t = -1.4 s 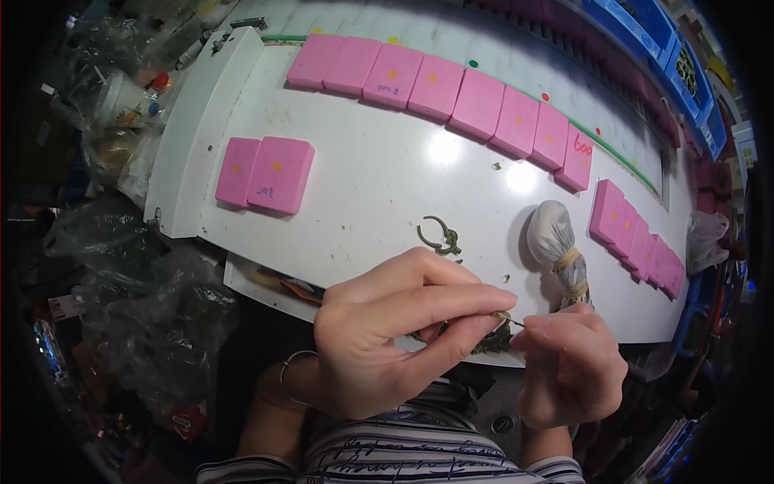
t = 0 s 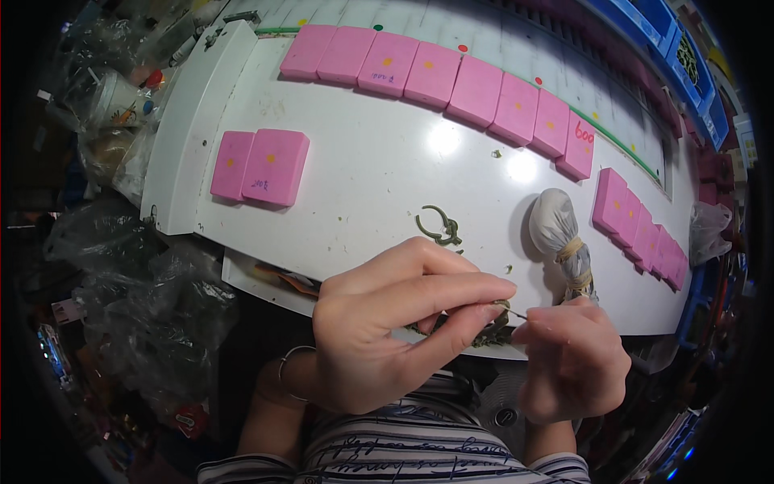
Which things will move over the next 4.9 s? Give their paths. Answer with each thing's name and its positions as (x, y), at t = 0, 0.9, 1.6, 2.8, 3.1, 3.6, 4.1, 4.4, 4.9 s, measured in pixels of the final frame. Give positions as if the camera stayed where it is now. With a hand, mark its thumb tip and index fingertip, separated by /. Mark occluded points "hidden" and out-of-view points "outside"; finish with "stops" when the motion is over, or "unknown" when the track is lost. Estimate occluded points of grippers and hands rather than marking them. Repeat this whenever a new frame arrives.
small olive-green wax ring: (498, 306) (499, 301) (495, 290) hidden hidden hidden hidden hidden hidden
thin metal carving tool: (520, 316) (512, 312) (512, 304) (508, 295) (509, 297) (506, 298) (504, 293) (503, 298) (509, 296)
left hand: (477, 307)/(499, 286) (476, 305)/(500, 279) (464, 291)/(493, 266) (457, 281)/(485, 260) (457, 283)/(484, 262) (458, 283)/(485, 261) (460, 282)/(487, 260) stops
right hand: (511, 333)/(530, 315) (505, 325)/(524, 310) (506, 319)/(523, 300) (511, 314)/(527, 293) (510, 317)/(524, 294) (510, 320)/(523, 291) (507, 313)/(523, 290) stops

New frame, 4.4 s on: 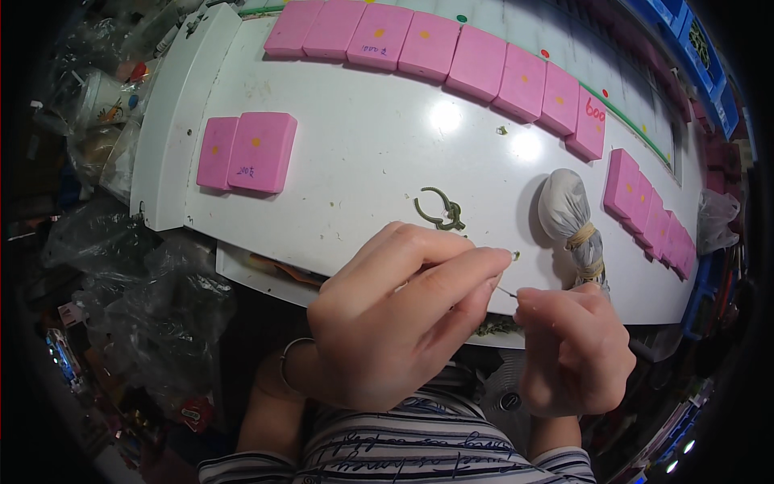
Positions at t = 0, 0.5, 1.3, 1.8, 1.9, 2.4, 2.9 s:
thin metal carving tool: (510, 294) (518, 292) (512, 313) (530, 301) (534, 299) (517, 301) (531, 305)
left hand: (466, 275)/(497, 252) (467, 278)/(497, 256) (495, 319)/(504, 279) (501, 321)/(519, 279) (500, 319)/(518, 273) (502, 323)/(521, 279) (506, 327)/(523, 274)
right hand: (516, 309)/(533, 291) (513, 308)/(536, 292) (524, 309)/(524, 293) (538, 321)/(561, 305) (537, 316)/(564, 296) (507, 309)/(526, 293) (519, 309)/(546, 295)

